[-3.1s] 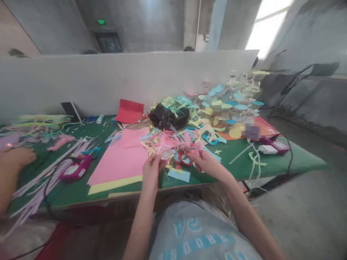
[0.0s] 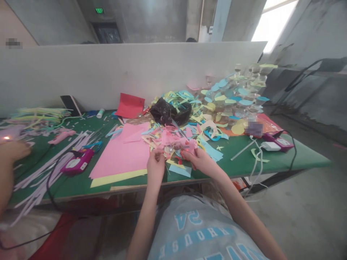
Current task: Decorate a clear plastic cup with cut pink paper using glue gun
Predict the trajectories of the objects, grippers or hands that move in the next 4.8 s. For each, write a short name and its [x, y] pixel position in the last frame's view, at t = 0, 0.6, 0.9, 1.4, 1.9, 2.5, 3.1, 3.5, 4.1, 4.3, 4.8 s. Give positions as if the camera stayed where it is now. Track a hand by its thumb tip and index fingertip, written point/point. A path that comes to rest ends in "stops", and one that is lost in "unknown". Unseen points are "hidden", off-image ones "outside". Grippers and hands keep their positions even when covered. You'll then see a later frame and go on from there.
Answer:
pink glue gun: [188, 145] [201, 140] [201, 141] [197, 144] [196, 144] [203, 140] [211, 146] [208, 144] stops
clear plastic cup: [167, 152] [169, 150] [167, 147] [166, 148] [166, 148] [165, 147] [161, 149] stops
small pink paper piece: hidden hidden hidden hidden hidden [182, 142] [182, 142] [182, 142] [182, 142] [182, 143] [182, 135]
left hand: [164, 154]/[163, 154] [174, 150]/[170, 148] [170, 151]/[165, 145] [169, 150]/[164, 144] [169, 151]/[164, 143] [166, 151]/[162, 144] stops
right hand: [182, 152]/[190, 161] [192, 143]/[196, 152] [190, 144]/[200, 159] [186, 151]/[196, 162] [185, 151]/[195, 160] [193, 144]/[199, 154] [210, 148]/[212, 148] unknown

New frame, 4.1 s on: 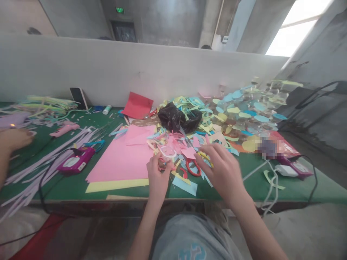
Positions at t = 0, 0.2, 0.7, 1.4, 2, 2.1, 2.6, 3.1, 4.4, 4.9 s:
clear plastic cup: [166, 157] [167, 159] [168, 159] [174, 160] [175, 161] [175, 161] [175, 161] [173, 162] stops
small pink paper piece: [189, 152] [188, 153] [191, 145] [177, 146] [176, 148] [176, 147] [176, 149] [175, 154] [173, 153] [176, 152]
left hand: [169, 161]/[164, 155] [169, 161]/[163, 155] [171, 162]/[166, 155] [175, 164]/[172, 155] stops
right hand: [195, 157]/[194, 149] [189, 157]/[187, 151] [196, 150]/[190, 148] [189, 156]/[179, 147] [188, 159]/[177, 151] [188, 159]/[177, 151] [186, 160]/[177, 154] [186, 163]/[175, 154] [177, 171]/[175, 149] [196, 164]/[190, 147]

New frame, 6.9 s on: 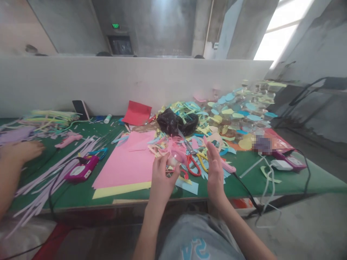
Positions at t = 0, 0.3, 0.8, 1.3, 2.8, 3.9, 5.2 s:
clear plastic cup: [175, 160] [178, 166] [178, 171] [175, 173] hidden hidden [175, 146]
small pink paper piece: [178, 154] [179, 163] [180, 171] [176, 176] [176, 176] hidden [173, 154]
left hand: [177, 165]/[173, 155] [179, 167]/[179, 166] [181, 171]/[174, 159] [151, 168]/[149, 160] [160, 169]/[160, 167] [161, 164]/[160, 161] [155, 161]/[156, 156]
right hand: [213, 160]/[210, 144] [227, 156]/[217, 144] [196, 161]/[190, 159] [167, 153]/[164, 147] [163, 160]/[161, 154] [162, 159]/[161, 154] [181, 137]/[175, 143]

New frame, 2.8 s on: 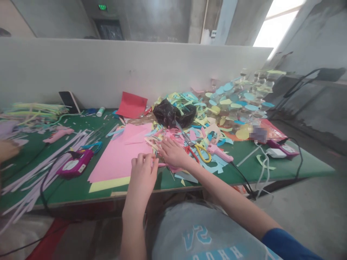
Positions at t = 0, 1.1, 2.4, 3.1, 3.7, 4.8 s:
small pink paper piece: [173, 168] hidden [170, 146] [169, 152] [171, 153] [169, 151]
left hand: [157, 161]/[157, 159] [158, 156]/[157, 153] [151, 152]/[152, 148] [169, 150]/[170, 152] [169, 151]/[170, 148] [167, 151]/[163, 150]
right hand: [160, 152]/[158, 147] [158, 152]/[157, 146] [178, 129]/[171, 135] [171, 130]/[171, 135] [187, 127]/[181, 134] [193, 156]/[198, 154]

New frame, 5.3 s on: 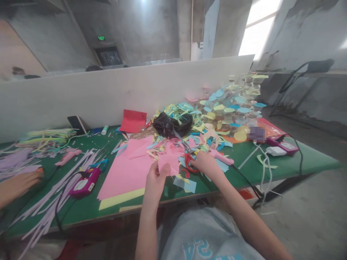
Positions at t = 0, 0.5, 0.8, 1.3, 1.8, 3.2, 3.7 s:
small pink paper piece: [169, 163] [163, 161] [157, 160] [153, 161] [159, 162] [161, 161] [162, 163]
red-handled scissors: [189, 160] [199, 152] [193, 171] [187, 176] [187, 174] [185, 174] [185, 177]
left hand: [168, 163]/[167, 160] [162, 160]/[162, 158] [157, 160]/[159, 163] [154, 159]/[155, 158] [162, 159]/[160, 154] [163, 160]/[158, 156] [164, 161]/[161, 157]
right hand: [193, 161]/[195, 162] [193, 158]/[196, 161] [190, 181]/[196, 179] [183, 184]/[191, 184] [182, 180]/[191, 183] [181, 177]/[194, 186] [179, 185]/[189, 185]

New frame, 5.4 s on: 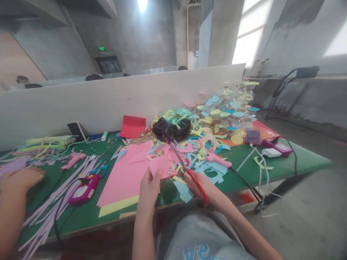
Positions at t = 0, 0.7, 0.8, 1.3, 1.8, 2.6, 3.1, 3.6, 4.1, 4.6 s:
red-handled scissors: [187, 170] [184, 179] [184, 177] [185, 178] [184, 179] [184, 178] [187, 170] [184, 179] [186, 177] [186, 174]
right hand: [181, 173]/[190, 184] [178, 187]/[188, 190] [177, 182]/[189, 188] [178, 188]/[188, 188] [176, 186]/[190, 190] [176, 187]/[188, 187] [181, 176]/[190, 182] [176, 186]/[189, 188] [180, 184]/[189, 185] [180, 177]/[192, 187]

